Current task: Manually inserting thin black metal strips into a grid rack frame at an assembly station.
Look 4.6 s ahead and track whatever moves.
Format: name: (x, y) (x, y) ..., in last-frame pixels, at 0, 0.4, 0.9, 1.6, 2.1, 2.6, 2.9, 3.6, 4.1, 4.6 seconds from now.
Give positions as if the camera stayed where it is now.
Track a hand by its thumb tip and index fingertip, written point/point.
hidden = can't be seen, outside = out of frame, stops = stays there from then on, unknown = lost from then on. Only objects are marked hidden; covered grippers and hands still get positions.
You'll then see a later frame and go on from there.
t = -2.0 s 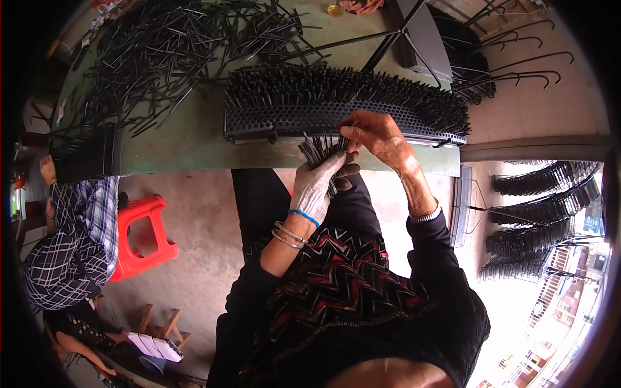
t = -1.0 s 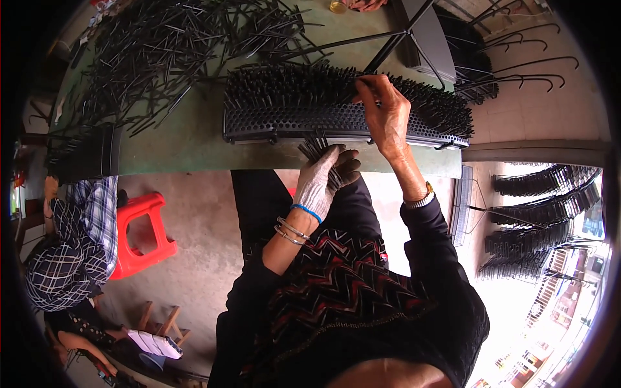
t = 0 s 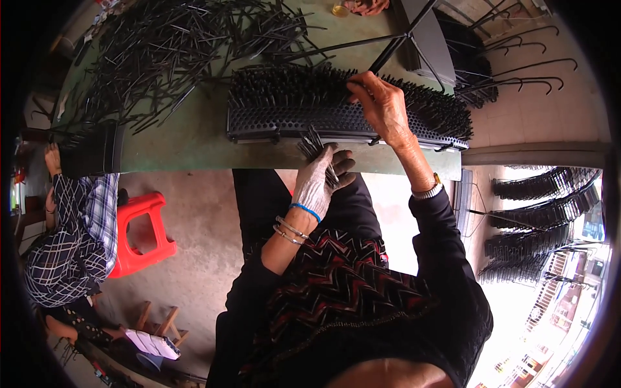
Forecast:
bundle of thin black metal strips: (316, 150) (314, 151) (319, 152) (341, 164) (335, 146) (332, 146) (330, 145) (334, 145) stops
left hand: (327, 147)/(339, 148) (326, 143)/(338, 147) (330, 144)/(345, 148) (357, 166)/(366, 169) (350, 144)/(360, 151) (345, 141)/(358, 147) (343, 140)/(356, 146) (347, 143)/(360, 147) stops
right hand: (353, 89)/(352, 82) (342, 100)/(339, 91) (344, 105)/(346, 89) (356, 150)/(356, 149) (391, 98)/(390, 96) (380, 91)/(379, 88) (379, 91)/(379, 87) (389, 91)/(389, 87) (388, 90)/(388, 86) (385, 92)/(384, 86)

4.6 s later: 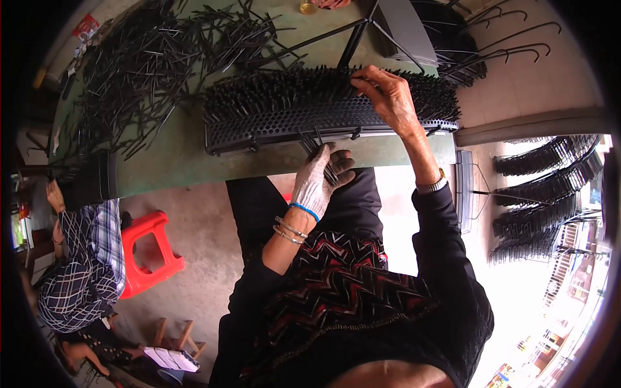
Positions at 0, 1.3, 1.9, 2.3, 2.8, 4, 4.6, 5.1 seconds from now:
left hand: (326, 145)/(340, 146) (329, 143)/(344, 148) (339, 147)/(353, 153) (341, 148)/(353, 152) (332, 143)/(346, 147) (326, 145)/(338, 146) stops
right hand: (358, 83)/(356, 77) (345, 95)/(348, 78) (338, 134)/(337, 132) (342, 131)/(341, 131) (360, 84)/(360, 80) (343, 90)/(341, 82) (328, 96)/(326, 88) (337, 96)/(334, 83)

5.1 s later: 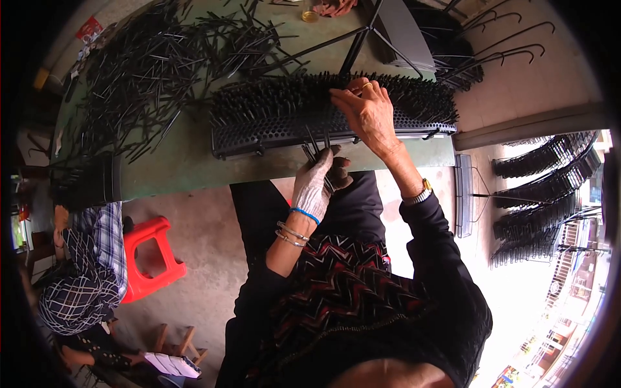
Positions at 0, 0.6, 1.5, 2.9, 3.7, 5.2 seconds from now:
bundle of thin black metal strips: (317, 151) (328, 151) (321, 151) (347, 152) (331, 147) (351, 147)
left hand: (327, 150)/(337, 150) (337, 153)/(351, 155) (327, 148)/(340, 152) (351, 152)/(363, 158) (335, 145)/(348, 147) (355, 152)/(366, 156)
right hand: (339, 102)/(335, 89) (342, 131)/(337, 131) (368, 92)/(363, 85) (357, 130)/(354, 129) (372, 96)/(371, 89) (358, 131)/(354, 131)

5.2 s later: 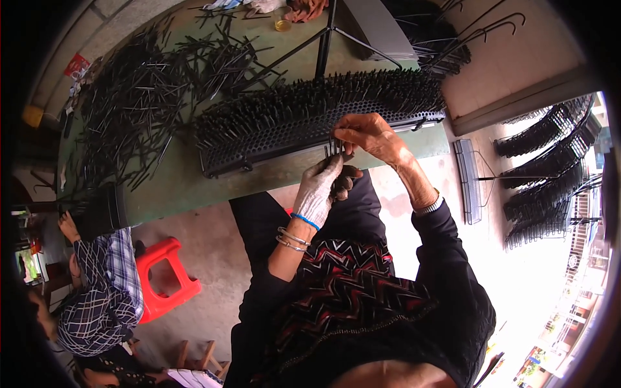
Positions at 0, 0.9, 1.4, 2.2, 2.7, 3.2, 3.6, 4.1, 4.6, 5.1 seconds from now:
bundle of thin black metal strips: (334, 150) (322, 149) (323, 148) (334, 152) (344, 140) hidden hidden hidden hidden hidden
left hand: (337, 154)/(350, 157) (327, 149)/(344, 151) (329, 150)/(346, 154) (340, 154)/(356, 162) (340, 151)/(351, 160) (324, 156)/(343, 162) (308, 163)/(329, 167) (294, 168)/(315, 171) (248, 175)/(279, 174) (192, 104)/(171, 105)
right hand: (337, 133)/(334, 133) (365, 88)/(364, 82) (352, 96)/(349, 87) (335, 141)/(333, 138) (352, 127)/(351, 125) (354, 90)/(354, 84) (352, 95)/(351, 89) (341, 101)/(339, 94) (341, 105)/(339, 86) (333, 143)/(326, 133)

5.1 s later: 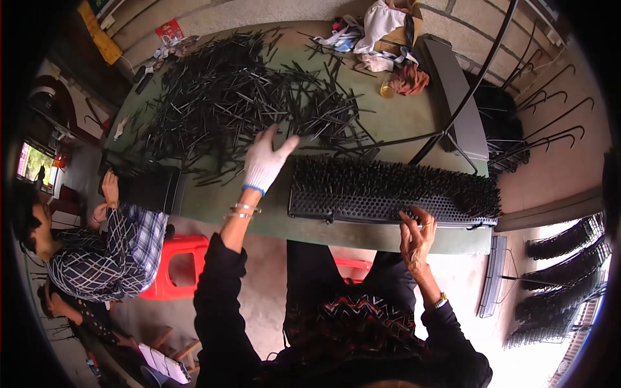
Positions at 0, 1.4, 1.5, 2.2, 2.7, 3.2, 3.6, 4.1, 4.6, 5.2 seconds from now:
thick bundle of thin black metal strips: hidden (299, 98) (297, 95) (283, 125) (244, 128) (224, 118) (244, 145) (257, 132) (238, 145) (249, 150)
left hand: (296, 139)/(270, 126) (302, 115)/(287, 104) (300, 114)/(286, 105) (267, 105)/(275, 108) (252, 122)/(267, 120) (248, 116)/(247, 117) (237, 160)/(244, 147) (262, 141)/(266, 135) (247, 133)/(255, 133) (257, 142)/(264, 138)
right hand: (405, 224)/(403, 214) (387, 231)/(388, 216) (387, 231)/(388, 217) (324, 148)/(317, 131) (268, 136)/(269, 127) (227, 150)/(250, 103) (227, 169)/(248, 154) (243, 154)/(266, 121) (267, 160)/(261, 130) (259, 168)/(268, 143)

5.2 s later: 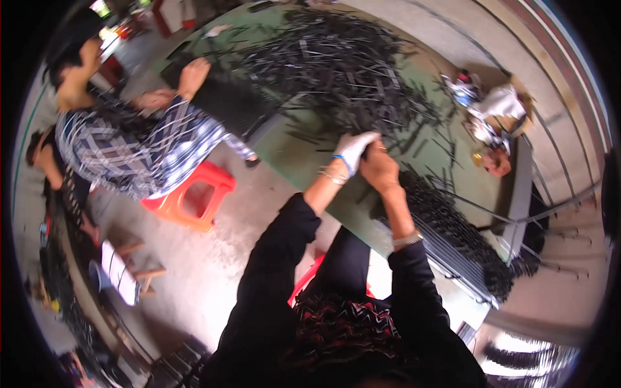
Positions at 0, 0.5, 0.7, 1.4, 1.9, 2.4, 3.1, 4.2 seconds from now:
thick bundle of thin black metal strips: (357, 136) (370, 143) (378, 140) (352, 134) (354, 144) (360, 147) (342, 142) (350, 176)
left hand: (373, 135)/(378, 135) (363, 156)/(357, 150) (373, 156)/(366, 147) (366, 143)/(360, 135) (354, 130)/(361, 131) (353, 122)/(358, 125) (357, 151)/(355, 147) (361, 179)/(352, 161)
right hand: (357, 157)/(374, 140) (352, 145)/(370, 141) (361, 138)/(375, 136) (372, 140)/(386, 132) (369, 160)/(371, 147) (378, 166)/(378, 165) (360, 157)/(380, 148) (362, 166)/(368, 151)

